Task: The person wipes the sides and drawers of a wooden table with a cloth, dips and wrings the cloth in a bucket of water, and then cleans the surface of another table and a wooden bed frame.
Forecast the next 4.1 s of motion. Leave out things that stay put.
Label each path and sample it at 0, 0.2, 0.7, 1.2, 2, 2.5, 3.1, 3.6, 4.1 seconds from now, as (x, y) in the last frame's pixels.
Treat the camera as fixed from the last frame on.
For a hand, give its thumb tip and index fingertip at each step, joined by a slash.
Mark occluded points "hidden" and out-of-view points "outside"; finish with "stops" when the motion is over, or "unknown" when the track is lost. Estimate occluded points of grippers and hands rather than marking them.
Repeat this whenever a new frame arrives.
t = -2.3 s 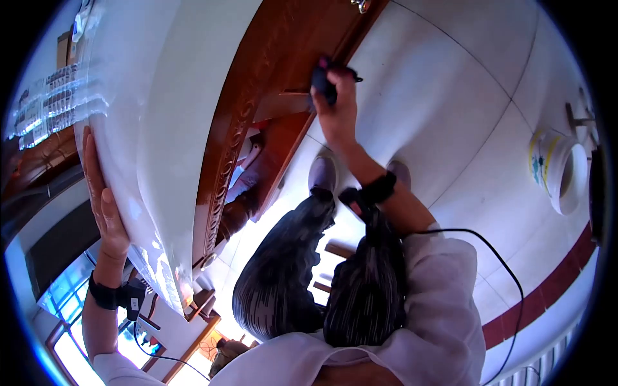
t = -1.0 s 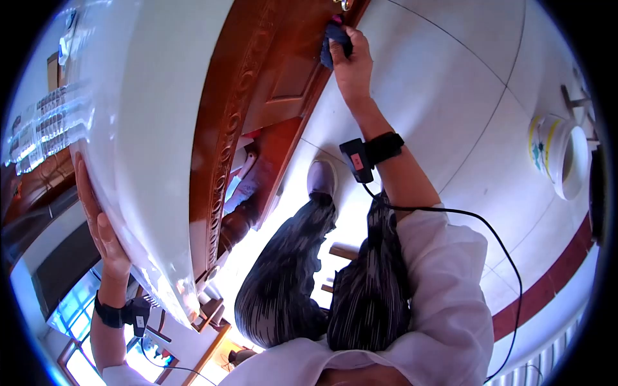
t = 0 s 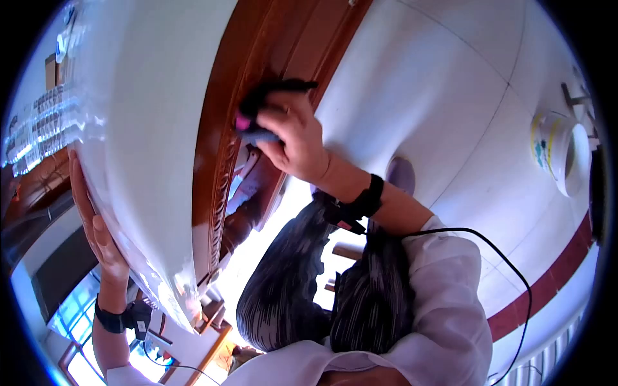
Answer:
dark cleaning cloth with pink side: (259, 109) (307, 98) (332, 28) (342, 10) (393, 14) (369, 30) (333, 57) (325, 74) (336, 137)
left hand: (100, 230)/(81, 162) (98, 234)/(78, 161) (103, 235)/(81, 164) (102, 235)/(80, 165) (95, 232)/(77, 160) (97, 229)/(77, 160) (130, 240)/(96, 209) (132, 239)/(96, 200) (99, 223)/(80, 169)
right hand: (257, 136)/(255, 119) (302, 112)/(304, 96) (325, 30)/(344, 14) (339, 20)/(350, 6) (411, 20)/(409, 13) unknown

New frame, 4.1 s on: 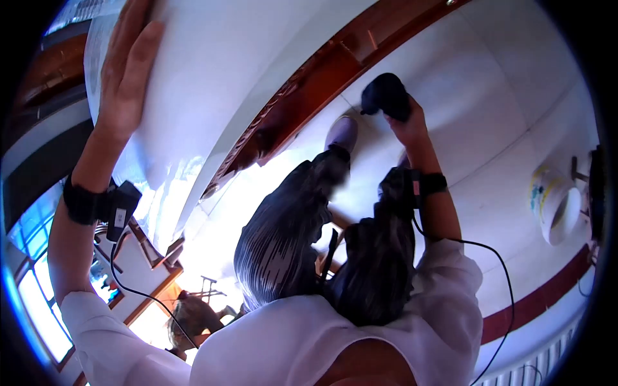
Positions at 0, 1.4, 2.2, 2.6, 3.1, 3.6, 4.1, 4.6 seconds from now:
dark cleaning cloth with pink side: (386, 96) (455, 105) (466, 305) (515, 317) (565, 262) (564, 207) (547, 209) (565, 207)
left hand: (160, 22)/outside (159, 36)/outside (176, 25)/outside (206, 93)/outside (194, 85)/outside (564, 229)/(570, 169) (556, 198)/(553, 174) (574, 233)/(569, 215)
right hand: (394, 98)/(386, 87) (487, 125)/(456, 106) (464, 319)/(459, 304) (526, 317)/(526, 297) (564, 272)/(565, 273) (562, 216)/(566, 216) (546, 208)/(548, 208) (565, 220)/(562, 222)

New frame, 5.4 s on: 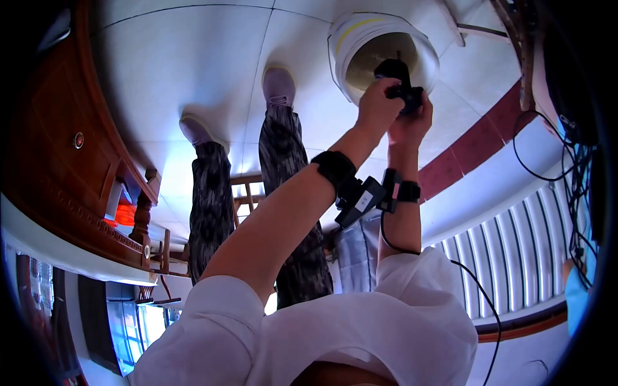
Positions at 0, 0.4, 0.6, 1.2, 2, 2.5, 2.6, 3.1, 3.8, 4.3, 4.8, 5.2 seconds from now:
dark cleaning cloth with pink side: (399, 83) (411, 91) (407, 92) (404, 104) (401, 96) (405, 87) (405, 91) (430, 152) outside (69, 245) (37, 192) (22, 126)
left hand: (403, 102)/(397, 82) (416, 121)/(409, 100) (398, 112)/(393, 85) (399, 86)/(404, 96) (385, 72)/(391, 94) (399, 75)/(380, 66) (410, 88)/(396, 77) (433, 170)/(432, 147) outside/(212, 373) unknown
right hand: (425, 96)/(412, 83) (426, 85)/(411, 68) (421, 73)/(410, 68) (442, 88)/(424, 91) (445, 82)/(421, 91) (439, 88)/(424, 79) (420, 88)/(421, 83) (435, 166)/(427, 150) outside (53, 245)/(64, 201) (32, 193)/(37, 171) (20, 153)/(25, 124)

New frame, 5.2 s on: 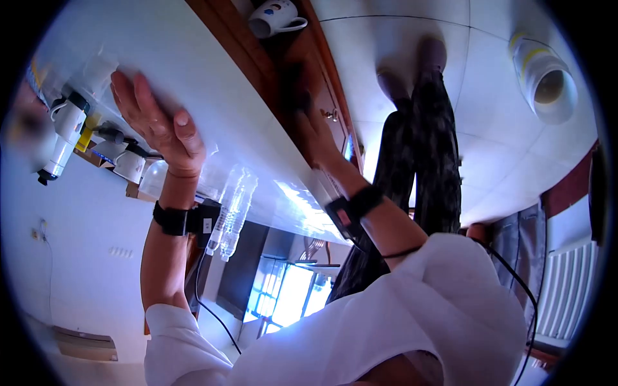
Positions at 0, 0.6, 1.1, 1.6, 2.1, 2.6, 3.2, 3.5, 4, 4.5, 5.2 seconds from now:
dark cleaning cloth with pink side: (296, 95) (316, 109) (312, 29) (317, 32) (298, 55) (312, 39) (335, 135) (327, 118) (343, 85) (331, 95) (333, 98)
left hand: (184, 119)/(143, 71) (187, 126)/(142, 74) (194, 123)/(148, 74) (190, 121)/(145, 70) (196, 125)/(148, 71) (201, 123)/(146, 68) (196, 123)/(145, 70) (195, 121)/(150, 67) (191, 116)/(147, 66) (202, 121)/(155, 70) (213, 121)/(161, 69)
right hand: (300, 116)/(298, 94) (306, 139)/(309, 114) (301, 58)/(303, 44) (313, 47)/(322, 38) (302, 79)/(308, 57) (314, 57)/(319, 37) (332, 154)/(334, 139) (325, 140)/(328, 124) (343, 104)/(355, 90) (334, 107)/(331, 104) (334, 105)/(336, 104)

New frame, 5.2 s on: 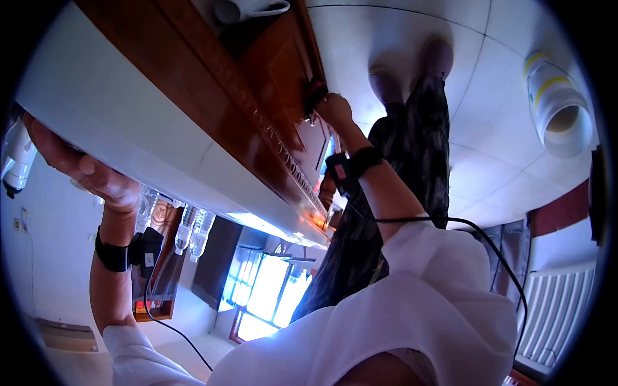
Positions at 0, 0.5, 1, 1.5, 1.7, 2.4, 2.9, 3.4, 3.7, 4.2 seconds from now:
dark cleaning cloth with pink side: (315, 96) (323, 119) (323, 88) (324, 148) (353, 102) (332, 110) (339, 140) (332, 113) (318, 36) (271, 88)
left hand: (124, 166)/(56, 109) (123, 163)/(43, 111) (147, 155)/(56, 134) (158, 144)/(55, 121) (176, 140)/(84, 125) (146, 158)/(57, 122) (147, 150)/(82, 124) (148, 149)/(97, 125) (124, 167)/(68, 131) (101, 176)/(37, 123)
right hand: (315, 105)/(318, 104) (320, 127)/(321, 121) (321, 105)/(323, 98) (328, 143)/(331, 139) (350, 119)/(352, 105) (336, 129)/(331, 112) (340, 144)/(342, 136) (330, 112)/(334, 110) (320, 79)/(320, 60) (268, 138)/(269, 116)

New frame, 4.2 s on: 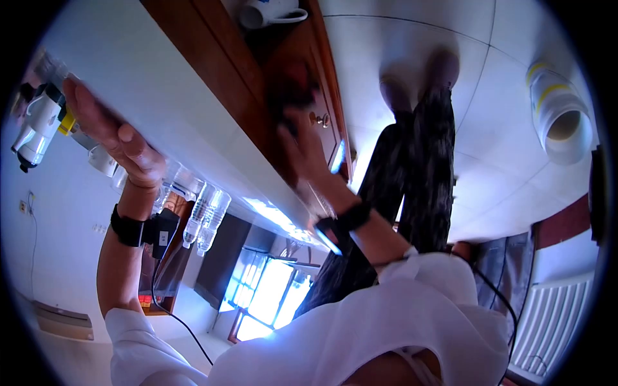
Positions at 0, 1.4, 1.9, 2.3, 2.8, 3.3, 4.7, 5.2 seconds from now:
dark cleaning cloth with pink side: (290, 89) (252, 74) outside hidden hidden hidden (140, 180) (91, 134)
left hand: (140, 140)/(85, 84) (137, 146)/(84, 87) (113, 143)/(82, 87) (116, 137)/(82, 97) (118, 141)/(82, 99) (122, 140)/(84, 100) (250, 233)/(229, 218) (302, 263)/(288, 255)
right hand: (285, 133)/(286, 113) (262, 127)/(247, 111) outside unknown

